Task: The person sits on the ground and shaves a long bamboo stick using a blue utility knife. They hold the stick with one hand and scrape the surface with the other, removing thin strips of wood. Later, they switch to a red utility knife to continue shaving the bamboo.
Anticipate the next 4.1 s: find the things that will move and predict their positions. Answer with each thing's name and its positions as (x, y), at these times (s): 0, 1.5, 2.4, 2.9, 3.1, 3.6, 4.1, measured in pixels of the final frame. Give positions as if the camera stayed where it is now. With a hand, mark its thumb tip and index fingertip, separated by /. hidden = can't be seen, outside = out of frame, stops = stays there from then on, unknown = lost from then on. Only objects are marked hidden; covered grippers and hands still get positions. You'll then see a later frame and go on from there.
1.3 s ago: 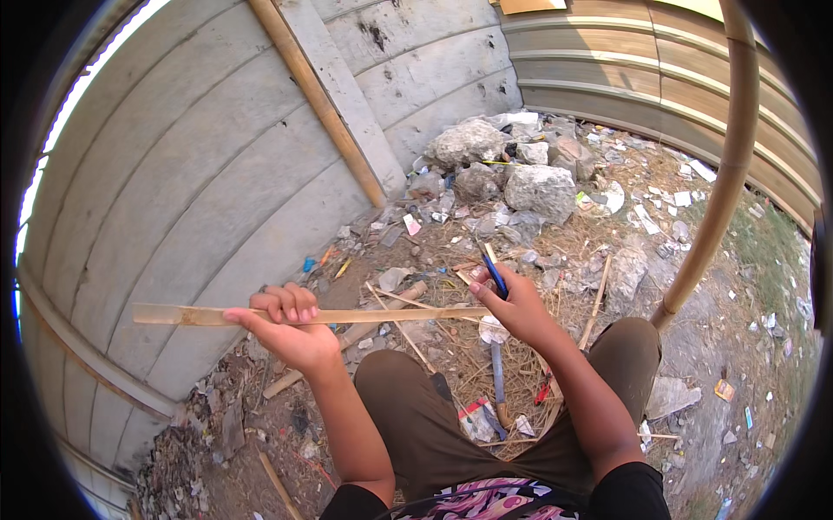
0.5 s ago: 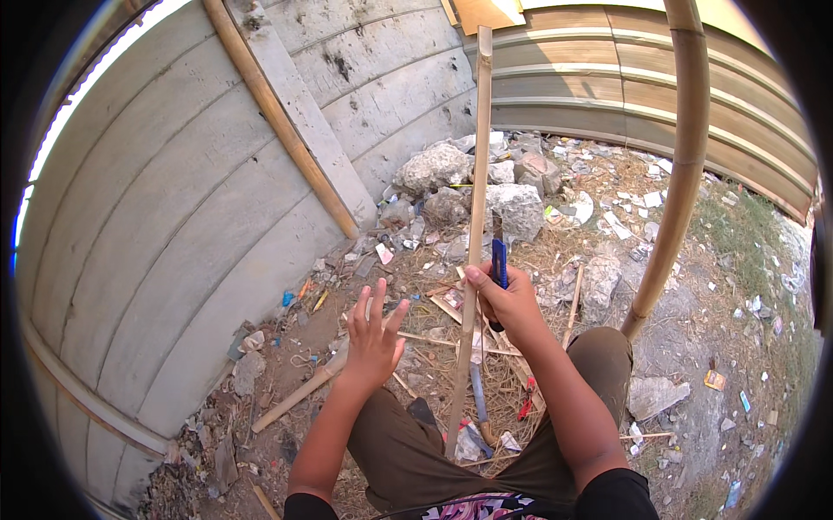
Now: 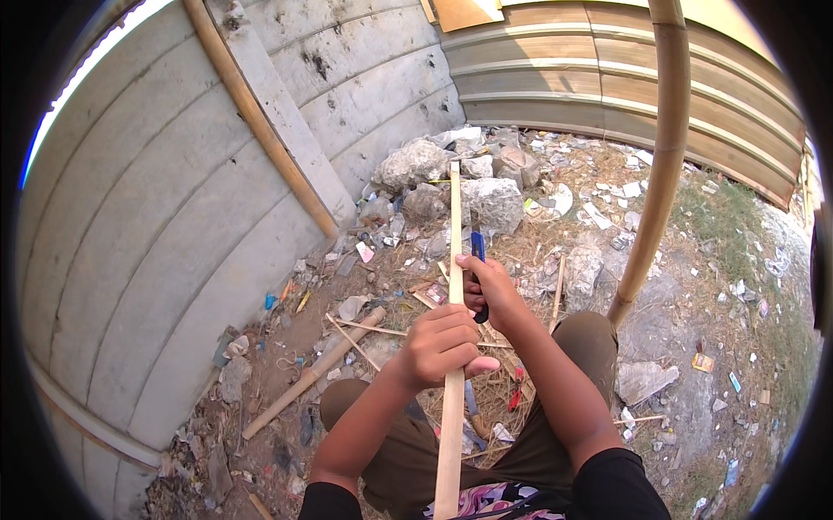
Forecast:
long flat bamboo strip: (456, 299) (322, 386) (335, 402) (319, 425) (314, 420) (356, 452) (288, 410)
blue utility knife: (478, 260) (431, 306) (449, 305) (455, 302) (446, 315) (445, 307) (456, 292)
left hand: (495, 366)/(467, 353) (200, 518)/(251, 483) outside/(249, 507) outside/(216, 505) outside/(237, 509) outside/(237, 485) (269, 411)/(309, 406)
right hand: (462, 258)/(465, 273) (433, 316)/(442, 321) (455, 306)/(463, 312) (445, 319)/(458, 328) (439, 291)/(422, 321) (422, 304)/(422, 316) (445, 263)/(442, 298)

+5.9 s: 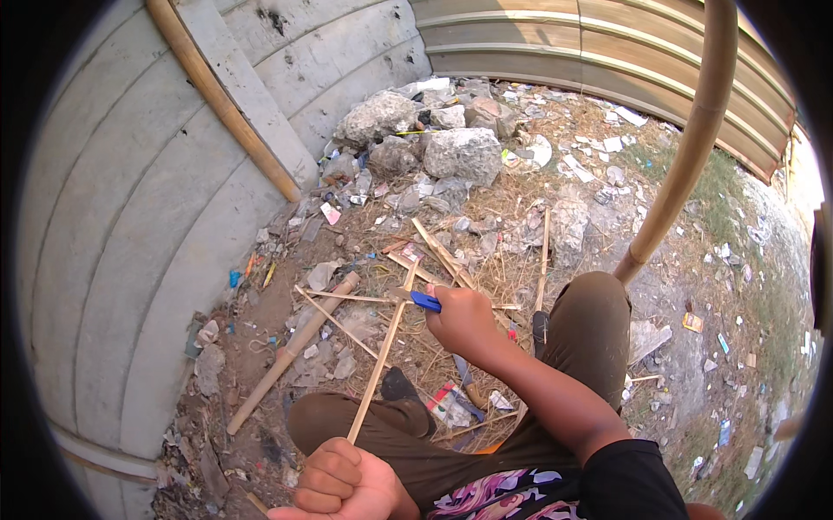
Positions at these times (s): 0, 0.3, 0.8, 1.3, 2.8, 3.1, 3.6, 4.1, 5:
long flat bamboo strip: (362, 413) (382, 430) (361, 417) (366, 434) (357, 410) (370, 418) (370, 424) (364, 444) (372, 427)
blue utility knife: (427, 302) (417, 311) (422, 323) (437, 292) (402, 380) (406, 370) (421, 328) (458, 269) (411, 357)
left hand: outside/(336, 510) outside (311, 513)/(357, 515) outside (331, 497)/(365, 489) outside/(389, 503) outside/(377, 518) outside outside/(389, 509)
right hand: (427, 301)/(435, 304) (432, 314)/(439, 314) (421, 313)/(436, 324) (435, 309)/(444, 312) (399, 363)/(415, 367) (407, 351)/(421, 358) (417, 330)/(429, 335) (452, 284)/(460, 294) (402, 353)/(420, 366)

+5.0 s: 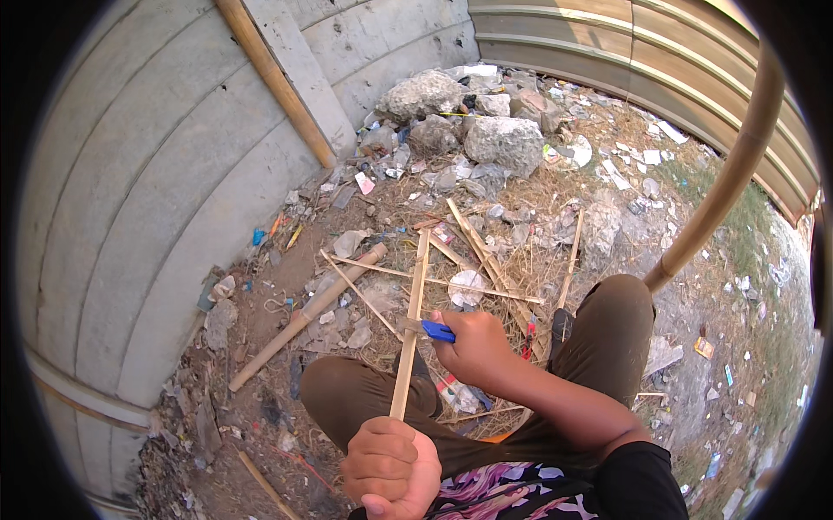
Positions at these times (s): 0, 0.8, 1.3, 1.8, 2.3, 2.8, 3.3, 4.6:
long flat bamboo strip: (400, 396) (398, 386) (390, 390) (386, 392) (389, 393) (382, 372) (379, 361) (385, 381)
blue utility knife: (440, 331) (439, 343) (440, 327) (461, 282) (468, 271) (418, 371) (412, 325) (421, 326)
left hand: (364, 498)/(401, 486) (343, 493)/(382, 486) (327, 488)/(368, 485) (313, 479)/(355, 482) (313, 479)/(353, 481) (307, 452)/(350, 459) (311, 429)/(353, 441) (325, 466)/(363, 471)
right hand: (431, 327)/(447, 342) (434, 327)/(446, 339) (439, 316)/(449, 322) (459, 289)/(462, 291) (462, 280)/(470, 288) (409, 352)/(427, 365) (417, 320)/(427, 327) (431, 328)/(443, 334)

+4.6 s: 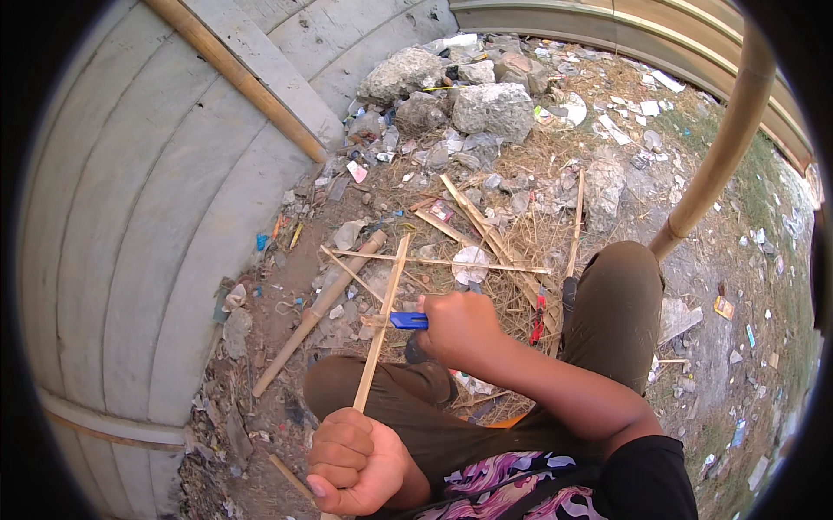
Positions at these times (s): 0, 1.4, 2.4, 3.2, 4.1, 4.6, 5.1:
long flat bamboo strip: (364, 387) (365, 394) (370, 396) (354, 387) (383, 419) (403, 384) (389, 395)
blue utility knife: (411, 320) (418, 316) (428, 300) (405, 358) (454, 254) (467, 248) (478, 242)
left hand: (307, 477)/(353, 477) (301, 461)/(355, 475) (320, 473)/(367, 479) (323, 471)/(361, 467) outside (387, 476)/(393, 429) outside/(363, 480)
right hand: (421, 321)/(436, 325) (420, 323)/(430, 325) (430, 302)/(441, 304) (400, 348)/(424, 359) (455, 265)/(466, 271) (443, 246)/(433, 257) (456, 243)/(462, 262)

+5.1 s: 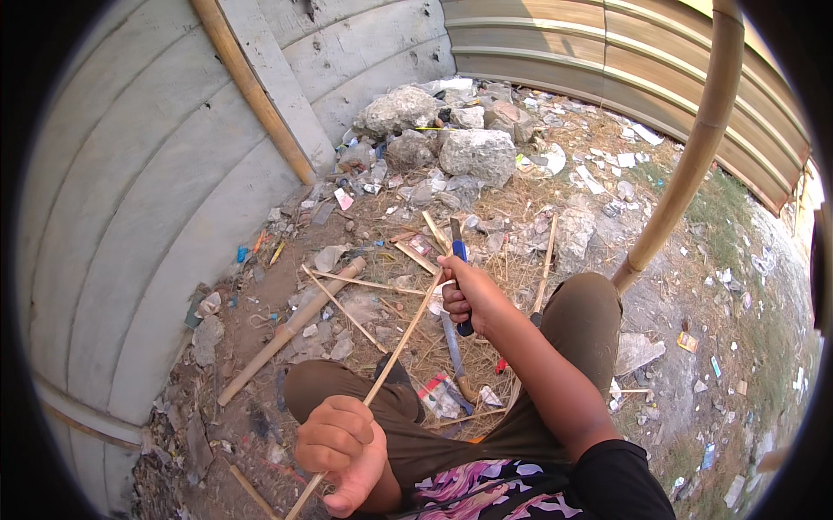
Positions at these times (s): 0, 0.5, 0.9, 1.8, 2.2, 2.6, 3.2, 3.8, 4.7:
long flat bamboo strip: (375, 387) (350, 370) (353, 374) (358, 385) (351, 381) (357, 377) (375, 394) (352, 382) (350, 417)
blue utility knife: (459, 266) (388, 378) (395, 355) (409, 316) (392, 365) (388, 380) (415, 304) (392, 374) (402, 340)
left hand: (334, 507)/(347, 463) (327, 454)/(353, 452) (328, 462)/(351, 461) (317, 468)/(341, 468) (305, 459)/(327, 459) (316, 450)/(342, 452) (335, 482)/(355, 483) (341, 459)/(346, 461) outside/(344, 518)
right hand: (440, 266)/(444, 282) (384, 370)/(396, 371) (391, 357)/(405, 363) (405, 333)/(418, 339) (382, 368)/(396, 362) (377, 378)/(396, 385) (419, 330)/(429, 334) (388, 369)/(405, 379) (407, 345)/(415, 349)

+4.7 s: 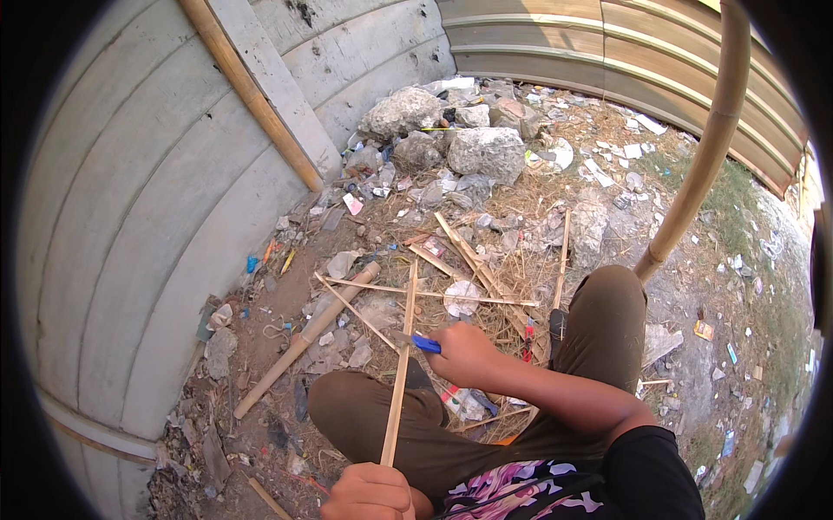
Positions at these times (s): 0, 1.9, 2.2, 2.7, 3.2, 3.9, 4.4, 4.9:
long flat bamboo strip: (392, 432) (419, 418) (410, 377) (424, 371) (439, 323) (436, 315) (455, 311) (442, 310)
blue utility knife: (428, 344) (472, 274) (497, 278) (492, 227) (473, 288) (463, 288) (474, 212) (461, 277)
left hand: outside outside/(400, 519) (401, 435)/(404, 420) (498, 487)/(473, 454) (439, 327)/(451, 342) (435, 338)/(446, 362) (455, 343)/(464, 365) (440, 347)/(449, 369)
right hand: (435, 350)/(442, 353) (452, 274)/(437, 300) (491, 242)/(456, 251) (467, 215)/(448, 221) (461, 291)/(481, 290) (448, 262)/(470, 275) (473, 200)/(486, 219) (455, 251)/(473, 265)

